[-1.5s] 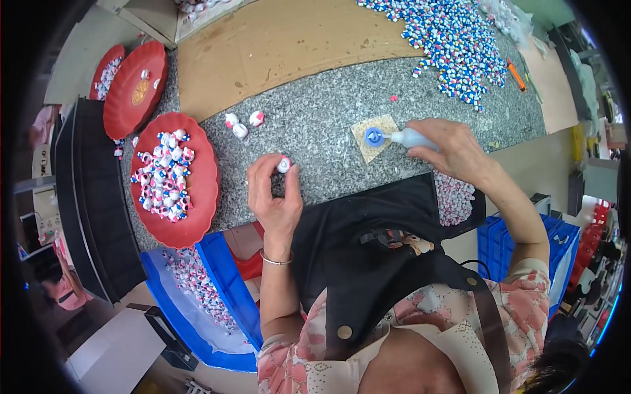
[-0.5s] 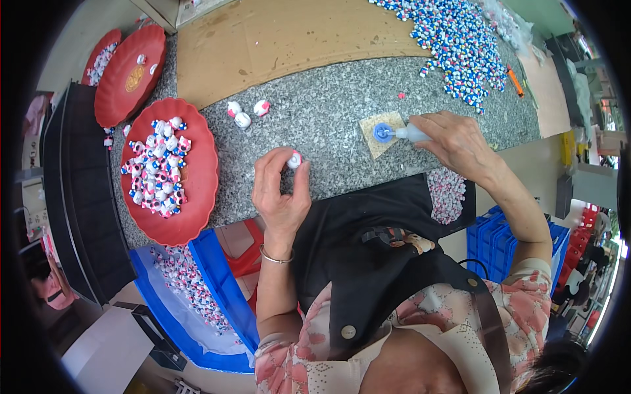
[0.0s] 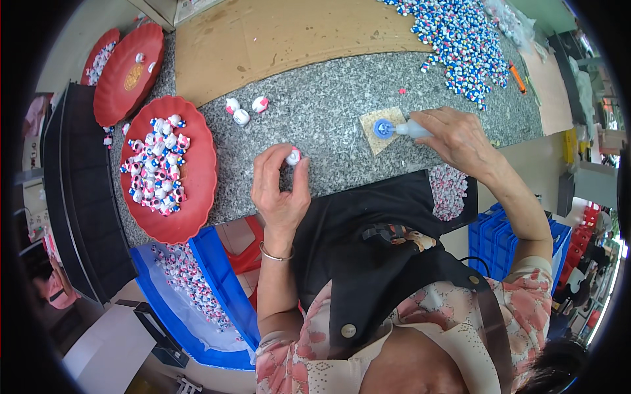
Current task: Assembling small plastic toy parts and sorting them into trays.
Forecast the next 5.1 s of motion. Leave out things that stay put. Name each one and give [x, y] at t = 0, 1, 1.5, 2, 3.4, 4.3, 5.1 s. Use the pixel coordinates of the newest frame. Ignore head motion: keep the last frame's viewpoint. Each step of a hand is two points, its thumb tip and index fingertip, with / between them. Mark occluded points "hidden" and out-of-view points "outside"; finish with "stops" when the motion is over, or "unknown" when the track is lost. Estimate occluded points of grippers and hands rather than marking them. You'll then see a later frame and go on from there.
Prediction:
translucent glue bottle: [418, 129] [538, 104] stops
white and pink toy body: [274, 154] [234, 151] [287, 139] [335, 130] [339, 144] [370, 168] [193, 143]
small blue and white toy part: hidden hidden hidden [432, 110] [383, 129] [381, 165] [201, 145]
right hand: [423, 143]/[416, 117] [528, 99]/[535, 102] [443, 96]/[441, 83] [440, 115]/[435, 105] [404, 134]/[400, 129] [390, 170]/[383, 162] [455, 92]/[448, 81]

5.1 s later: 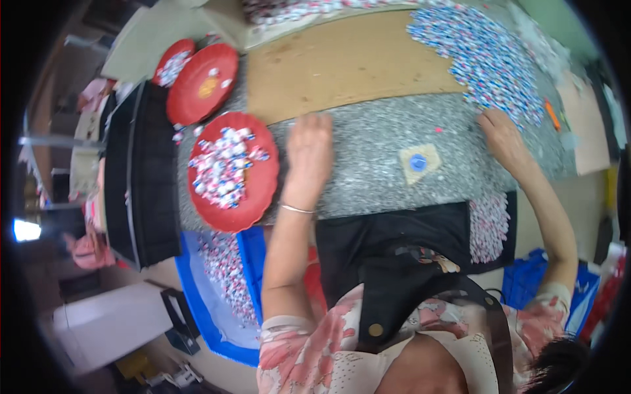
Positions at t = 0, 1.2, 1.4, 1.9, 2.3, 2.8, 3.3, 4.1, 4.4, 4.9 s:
white and pink toy body: hidden [373, 178] [380, 179] [376, 176] [389, 173] [408, 195] [278, 176] [248, 164] stops
white and pink toy body: [300, 139] [300, 139] [300, 139] [300, 139] [300, 139] [300, 139] [300, 139] [349, 161] [370, 186] [380, 177]
small blue and white toy part: hidden hidden hidden [417, 159] [420, 160] [417, 195] [283, 168] [248, 171] stops
small blue and white toy part: hidden hidden hidden hidden hidden hidden hidden [468, 155] [440, 164] [415, 161]
left hand: [320, 133]/[323, 127] [372, 188]/[374, 163] [375, 186]/[377, 164] [374, 186]/[375, 165] [393, 186]/[389, 165] [407, 199]/[415, 185] [291, 178]/[285, 163] [347, 166]/[351, 150] [373, 197]/[372, 174] [384, 190]/[378, 165]
right hand: [486, 129]/[480, 119] [475, 160]/[466, 155] [472, 158]/[465, 152] [436, 167]/[421, 158] [429, 170]/[426, 161] [422, 195]/[416, 186] [471, 146]/[469, 138] [473, 158]/[473, 153] [449, 166]/[446, 161] [429, 166]/[422, 159]

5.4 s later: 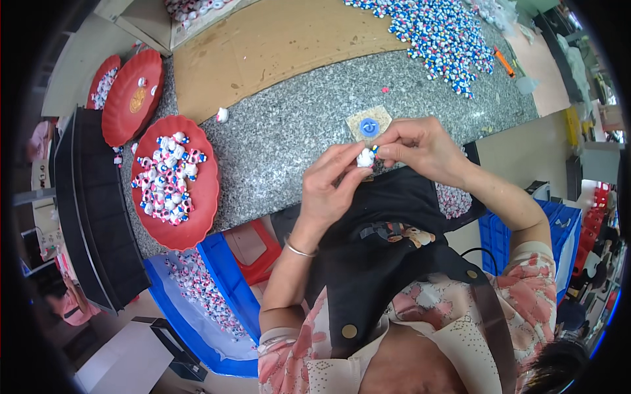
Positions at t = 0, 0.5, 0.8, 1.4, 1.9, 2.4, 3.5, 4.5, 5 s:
white and pink toy body: [365, 159] [323, 161] hidden hidden hidden hidden hidden hidden hidden
white and pink toy body: [222, 115] [222, 115] [222, 115] [278, 142] [327, 168] [334, 153] [227, 168] hidden hidden
small blue and white toy part: [375, 150] [332, 161] hidden hidden hidden hidden hidden hidden hidden
small blue and white toy part: hidden hidden hidden [441, 103] [392, 127] [368, 129] [236, 156] hidden hidden
left hand: [363, 167]/[361, 143] [317, 170]/[322, 156] [174, 186]/[154, 171] [239, 123]/[239, 113] [329, 179]/[324, 152] [344, 164]/[334, 142] [239, 173]/[230, 155] outside/[176, 3] outside/[177, 2]
right hand: [380, 153]/[372, 148] [393, 149]/[387, 140] [462, 91]/[461, 87] [448, 106]/[442, 100] [401, 129]/[397, 121] [386, 132]/[380, 128] [367, 139]/[348, 115] outside outside

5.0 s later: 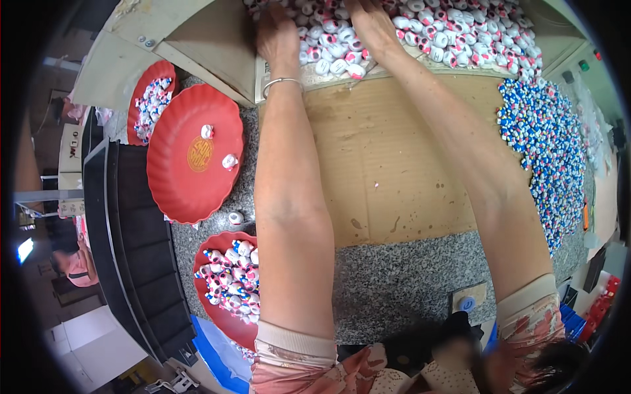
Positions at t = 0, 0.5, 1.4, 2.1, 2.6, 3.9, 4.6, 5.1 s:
bunch of white and pink toy bodies: [333, 44] [348, 93] [396, 179] [408, 219] [416, 244] [422, 273] stops
white and pink toy with blue top: hidden hidden hidden hidden hidden [402, 319] [309, 320] hidden
left hand: [276, 8]/[265, 7] [322, 29]/[322, 27] [351, 70]/[326, 54] [388, 128]/[392, 124] [383, 177]/[398, 177] [405, 323]/[388, 306] [320, 319]/[272, 309] [303, 330]/[272, 330]
right hand: outside [365, 24]/[343, 21] [398, 75]/[395, 48] [400, 156]/[390, 149] [440, 192]/[423, 177] [534, 276]/[537, 263] [535, 265]/[539, 251] [528, 272]/[532, 262]

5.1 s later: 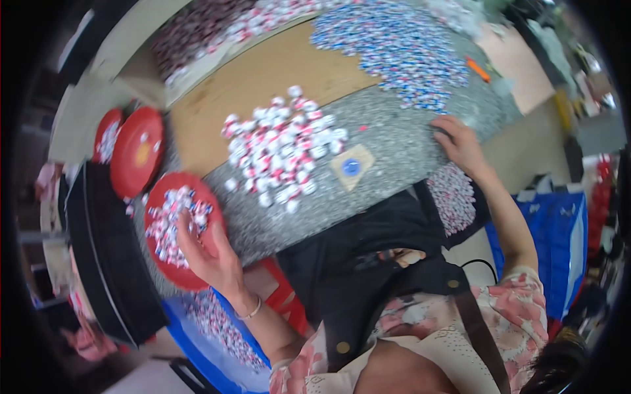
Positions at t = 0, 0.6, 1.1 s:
white and pink toy body: hidden [284, 214] [300, 210]
small blue and white toy part: hidden [407, 104] [419, 142]
left hand: [211, 227]/[180, 217] [278, 217]/[274, 211] [305, 218]/[299, 199]
right hand: [438, 136]/[435, 125] [416, 111]/[408, 102] [422, 145]/[417, 138]

